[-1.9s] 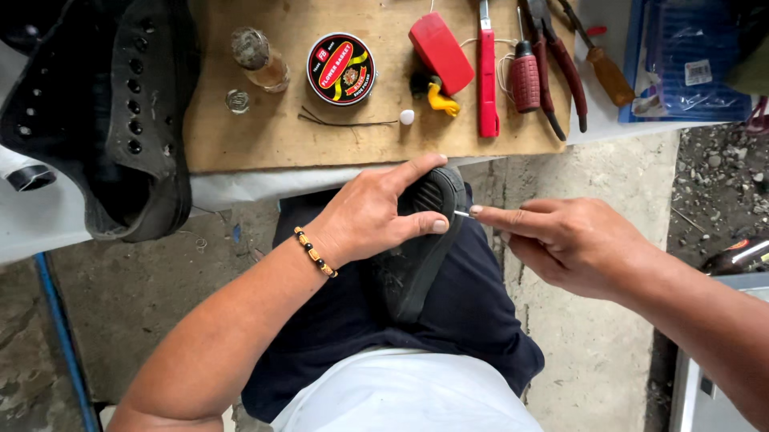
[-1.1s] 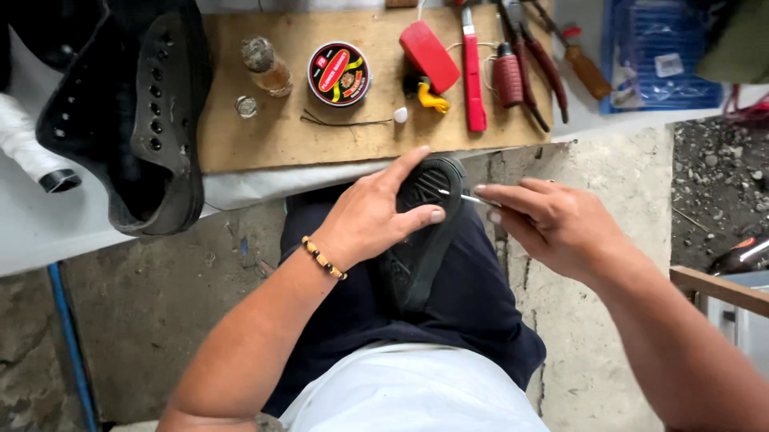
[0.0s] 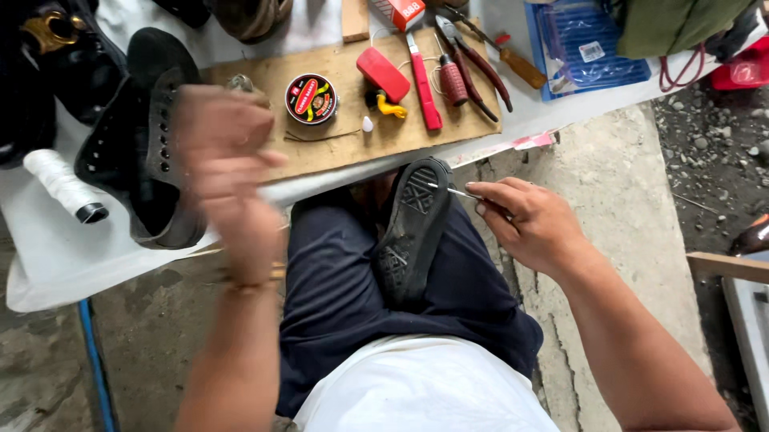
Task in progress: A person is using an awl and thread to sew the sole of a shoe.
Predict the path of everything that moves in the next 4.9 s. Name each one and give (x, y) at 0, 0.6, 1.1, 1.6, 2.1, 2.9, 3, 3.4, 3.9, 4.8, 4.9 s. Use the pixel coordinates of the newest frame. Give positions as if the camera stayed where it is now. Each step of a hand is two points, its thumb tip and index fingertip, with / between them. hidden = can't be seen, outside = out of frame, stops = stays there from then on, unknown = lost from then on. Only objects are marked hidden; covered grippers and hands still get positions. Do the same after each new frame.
black rubber-soled shoe: (413, 230) (413, 230) (415, 231) (404, 228) (405, 225) (407, 228) (405, 228) (405, 224) (397, 224) stops
sewing awl with metal needle: (478, 199) (476, 198) (473, 198) (452, 189) (450, 186) (471, 189) (457, 207) (488, 197) (438, 190) (448, 188) (448, 188)
thin dark sewing thread: hidden hidden (414, 186) (407, 183) hidden hidden hidden (458, 173) (445, 176) (418, 180) (418, 181)
left hand: (259, 165)/(262, 107) (407, 203)/(418, 166) (410, 193)/(405, 188) (395, 186)/(403, 178) (402, 201)/(407, 176) (415, 193)/(422, 176) (425, 218)/(427, 155) (422, 212)/(423, 155) (384, 183)/(392, 159) (347, 201)/(349, 171) (365, 200)/(367, 170)
right hand: (481, 207)/(470, 189) (480, 208)/(472, 191) (474, 207)/(469, 191) (446, 198)/(448, 189) (430, 194)/(442, 184) (436, 192)/(478, 200) (430, 191)/(437, 200) (493, 162)/(479, 177) (398, 195)/(427, 193) (443, 190)/(431, 180) (444, 192)/(433, 182)

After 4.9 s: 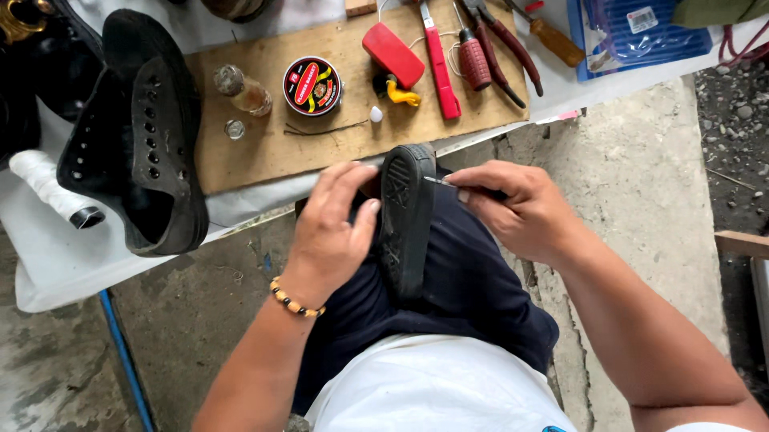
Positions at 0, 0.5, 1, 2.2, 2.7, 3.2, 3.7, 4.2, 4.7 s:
sewing awl with metal needle: (466, 188) (487, 204) (514, 196) (454, 173) (481, 181) (506, 195) (471, 212) (469, 208) (468, 190)
thin dark sewing thread: (433, 180) (412, 184) (390, 188) (374, 177) hidden hidden hidden hidden (439, 184)
left hand: (374, 202)/(375, 169) (399, 199)/(402, 168) (376, 197)/(367, 199) (370, 189)/(344, 197) (336, 182)/(320, 176) (400, 209)/(370, 155) (418, 200)/(404, 135) (416, 200)/(401, 137) (419, 200)/(402, 142)
right hand: (462, 193)/(449, 181) (484, 199)/(461, 186) (507, 188)/(496, 146) (411, 190)/(453, 188) (463, 169)/(463, 162) (499, 209)/(482, 195) (479, 228)/(460, 193) (480, 224)/(458, 196) (496, 197)/(459, 183)

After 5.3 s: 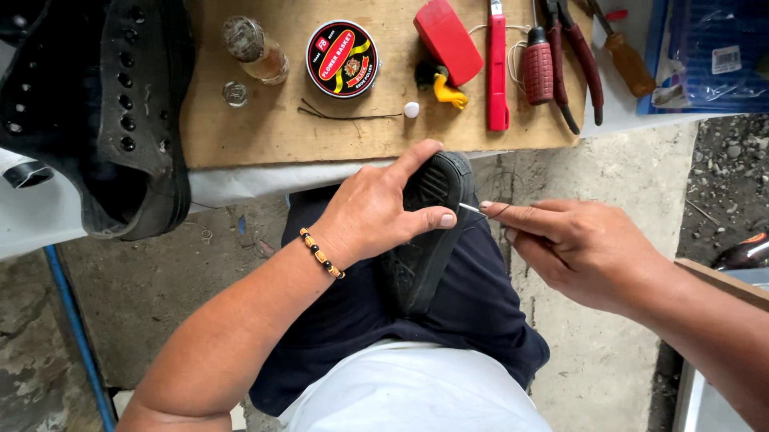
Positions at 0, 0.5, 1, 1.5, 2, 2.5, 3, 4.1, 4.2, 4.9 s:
black rubber-soled shoe: (427, 235) (423, 239) (430, 241) (432, 246) (437, 246) (438, 250) (437, 255) (442, 244) (438, 243) (424, 236)
sewing awl with metal needle: (496, 216) (486, 213) (484, 206) (484, 207) (486, 208) (497, 210) (502, 223) (548, 238) (543, 233) (473, 212)
thin dark sewing thread: (476, 218) (476, 218) hidden hidden hidden hidden hidden (525, 225) (526, 225) (394, 184)
left hand: (452, 219)/(435, 146) (449, 221)/(434, 146) (432, 213)/(421, 156) (430, 202)/(440, 196) (442, 216)/(454, 194) (447, 214)/(464, 197) (461, 239)/(474, 173) (469, 238)/(485, 163) (464, 238)/(478, 161) (336, 162)/(308, 191)
right hand: (517, 234)/(485, 209) (505, 225)/(472, 205) (475, 219)/(489, 209) (469, 220)/(490, 210) (468, 218)/(482, 204) (472, 213)/(502, 212) (456, 226)/(491, 214) (552, 226)/(537, 236) (546, 226)/(533, 239) (431, 211)/(464, 216)

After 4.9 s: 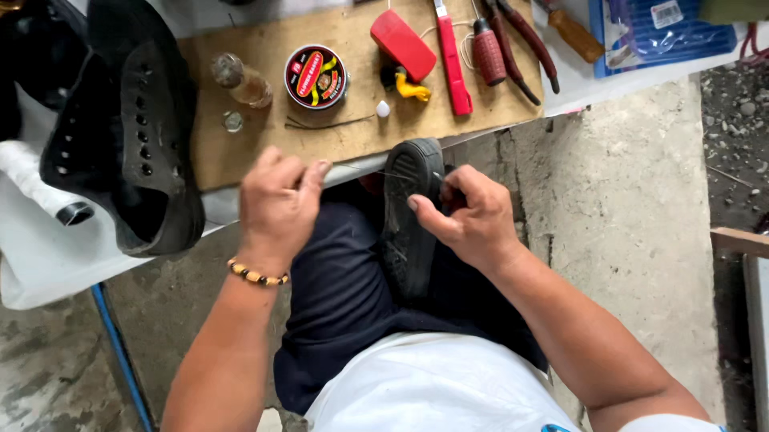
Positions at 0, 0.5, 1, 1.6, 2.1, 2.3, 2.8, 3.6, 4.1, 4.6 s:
sewing awl with metal needle: (454, 192) (469, 213) (469, 202) (478, 187) (485, 191) (486, 206) (563, 215) (500, 213) (459, 187) (465, 185)
thin dark sewing thread: (373, 173) hidden hidden (450, 181) (456, 187) (438, 188) (388, 192) (340, 161) (381, 184) (388, 183)
left hand: (323, 165)/(303, 194) (387, 195)/(381, 166) (419, 185)/(419, 179) (375, 215)/(417, 173) (378, 216)/(418, 174) (379, 217)/(414, 173) (372, 204)/(356, 212) (402, 196)/(399, 178) (393, 195)/(359, 193) (367, 187)/(347, 193)
right hand: (415, 197)/(447, 197) (464, 216)/(456, 208) (470, 205)/(454, 199) (479, 189)/(467, 178) (489, 195)/(476, 190) (492, 211)/(469, 201) (618, 144)/(601, 115) (508, 184)/(488, 189) (413, 199)/(458, 197) (424, 198)/(457, 185)

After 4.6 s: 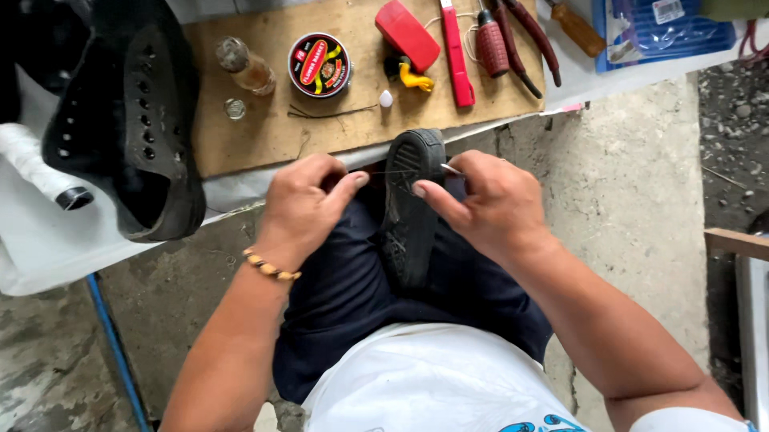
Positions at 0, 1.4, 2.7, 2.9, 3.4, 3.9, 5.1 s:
black rubber-soled shoe: (411, 210) (383, 239) stops
sewing awl with metal needle: (464, 175) (534, 176) (448, 199) (441, 197) (440, 199) (436, 191) (422, 187)
left hand: (366, 176)/(346, 182) (401, 220)/(330, 149) (388, 196)/(375, 162) (388, 202)/(375, 163) (390, 205)/(379, 167) (385, 200)/(383, 176) (390, 198)/(378, 175)
right hand: (423, 187)/(455, 176) (511, 177)/(514, 165) (459, 210)/(440, 184) (453, 202)/(428, 181) (455, 206)/(427, 187) (461, 203)/(425, 184) (437, 193)/(410, 183)

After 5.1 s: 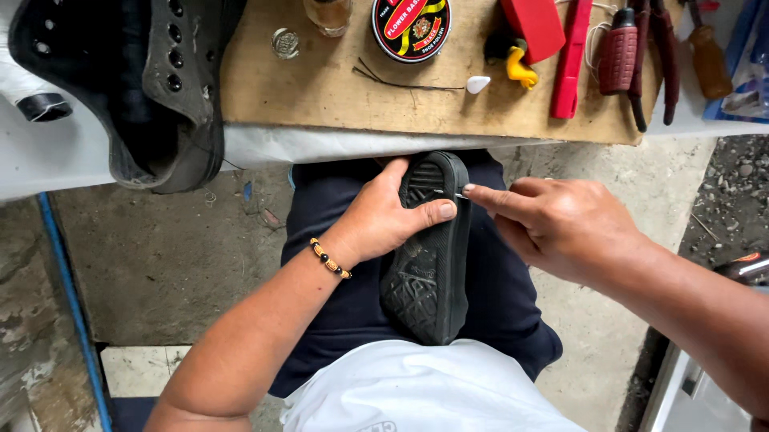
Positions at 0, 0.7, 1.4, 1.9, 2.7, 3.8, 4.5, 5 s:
black rubber-soled shoe: (428, 248) (438, 266) (435, 257) stops
sewing awl with metal needle: (484, 202) (487, 197) (485, 198) (508, 201) (494, 195) (501, 201) stops
thin dark sewing thread: hidden hidden (434, 189) hidden hidden (469, 191) (476, 192) (476, 192)
left hand: (452, 208)/(432, 171) (397, 206)/(396, 203) (423, 210)/(436, 181) (444, 197)/(451, 171) (438, 201)/(422, 184) (416, 213)/(430, 183) (429, 201)/(443, 184) (429, 201)/(443, 182)
right hand: (499, 212)/(472, 193) (467, 201)/(479, 197) (462, 205)/(492, 204) (459, 200)/(508, 207) (447, 214)/(474, 209) (491, 201)/(481, 189) (501, 197)/(491, 191) (504, 196)/(494, 192)

